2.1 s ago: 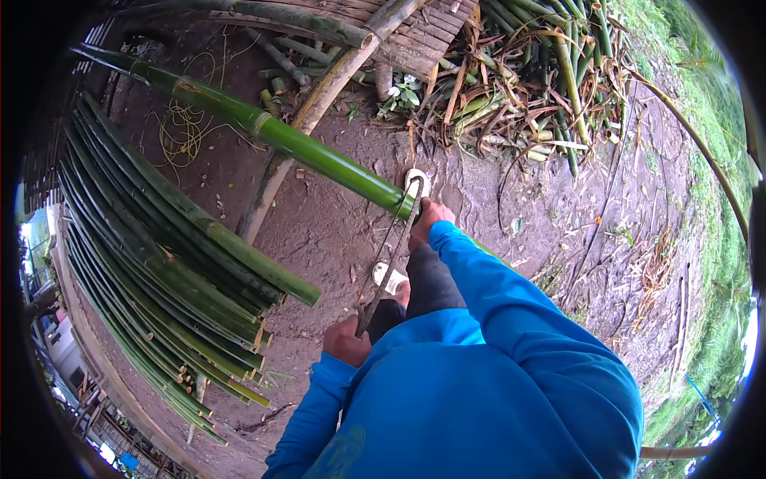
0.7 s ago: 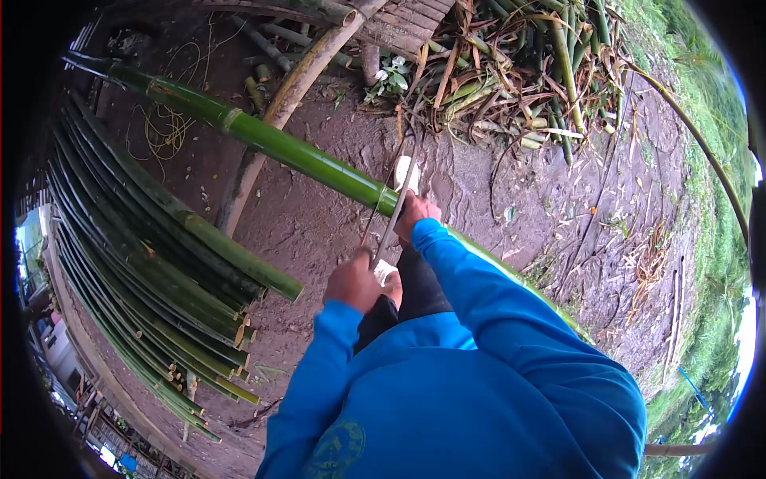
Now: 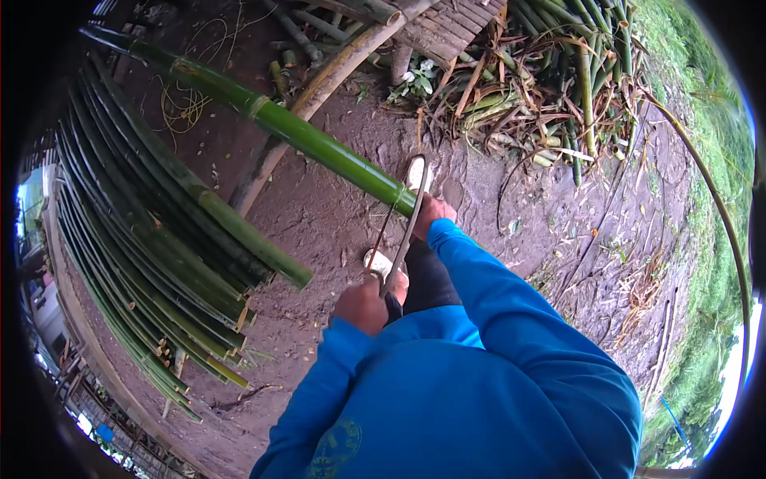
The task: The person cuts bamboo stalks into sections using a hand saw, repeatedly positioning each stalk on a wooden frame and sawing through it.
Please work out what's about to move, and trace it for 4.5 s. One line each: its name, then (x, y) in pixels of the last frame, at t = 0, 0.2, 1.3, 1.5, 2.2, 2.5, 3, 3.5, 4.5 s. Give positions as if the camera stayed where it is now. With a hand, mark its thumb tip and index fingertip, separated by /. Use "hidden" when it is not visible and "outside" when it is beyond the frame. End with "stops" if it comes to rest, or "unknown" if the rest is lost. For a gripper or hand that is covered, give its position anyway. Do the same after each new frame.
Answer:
metal hand saw: (405, 230) (405, 208) (401, 213) (391, 228) (386, 222) (330, 323) (329, 327) (337, 319) (249, 148)
thick green bamboo section: (263, 113) (265, 115) (254, 126) (251, 128) (243, 131) (243, 131) (220, 128) (140, 202) hidden
long green bamboo stalk: (410, 205) (410, 209) (416, 210) (412, 209) (429, 196) (404, 73) (325, 26) (325, 26) (256, 0)
left hand: (375, 302)/(372, 285) (381, 267)/(375, 260) (371, 285)/(368, 271) (359, 302)/(358, 283) (358, 290)/(355, 277) (321, 366)/(319, 366) (335, 397)/(331, 397) (336, 391)/(329, 392) (260, 251)/(247, 264)
right hand: (411, 216)/(422, 201) (409, 224)/(421, 206) (418, 225)/(427, 207) (416, 225)/(423, 209) (431, 217)/(441, 194) (408, 97)/(420, 80) (350, 219)/(362, 179) (329, 202)/(333, 161) (427, 107)/(439, 69)

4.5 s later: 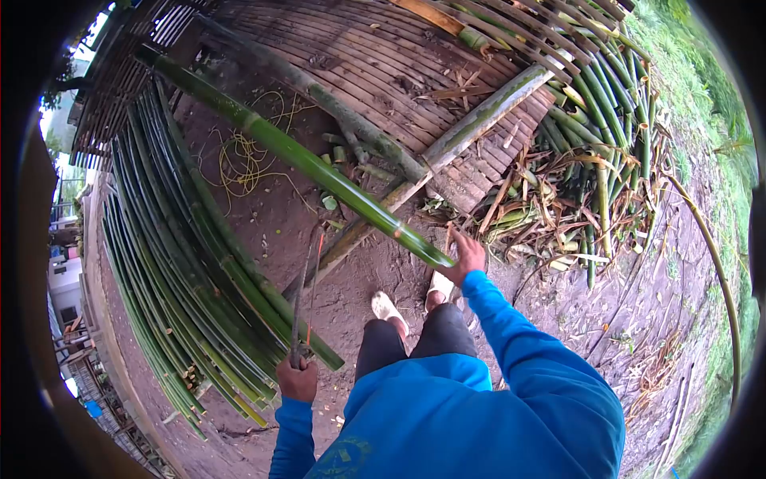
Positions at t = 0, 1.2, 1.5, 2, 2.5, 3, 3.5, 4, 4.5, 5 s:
metal hand saw: (306, 293) (260, 151) (267, 144) (274, 143) (269, 156) (359, 209) (394, 205) (397, 208) (429, 264) (436, 284)
long green bamboo stalk: (309, 164) (264, 102) (311, 117) (307, 107) (295, 104) (335, 124) (354, 132) (357, 128) (373, 172) (376, 199)
left hand: (310, 362)/(302, 369) (266, 194)/(264, 195) (273, 179)/(271, 184) (271, 181)/(268, 182) (266, 207)/(261, 208) (313, 276)/(304, 277) (356, 250)/(345, 256) (358, 253)/(347, 258) (380, 324)/(372, 328) (389, 346)/(385, 345)
right hand: (439, 263)/(453, 230) (425, 258)/(445, 208) (513, 292)/(527, 277) (486, 283)/(507, 266) (472, 253)/(483, 246) (461, 237)/(475, 218) (443, 210)/(445, 210) (446, 206)/(451, 206) (467, 262)/(471, 259) (460, 287)/(462, 283)

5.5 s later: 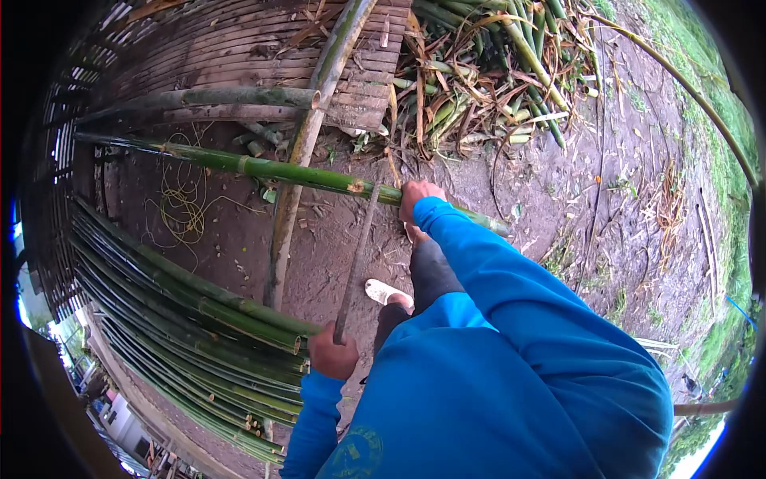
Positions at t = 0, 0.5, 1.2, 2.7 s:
metal hand saw: (357, 261) (355, 262) (375, 187) (366, 249)
long green bamboo stalk: (281, 171) (283, 180) (280, 184) (272, 198)
left hand: (344, 330)/(342, 328) (346, 330)/(342, 329) (364, 252)/(360, 248) (355, 324)/(354, 320)
right hand: (409, 204)/(411, 200) (408, 211)/(410, 206) (405, 218)/(408, 213) (402, 228)/(403, 220)

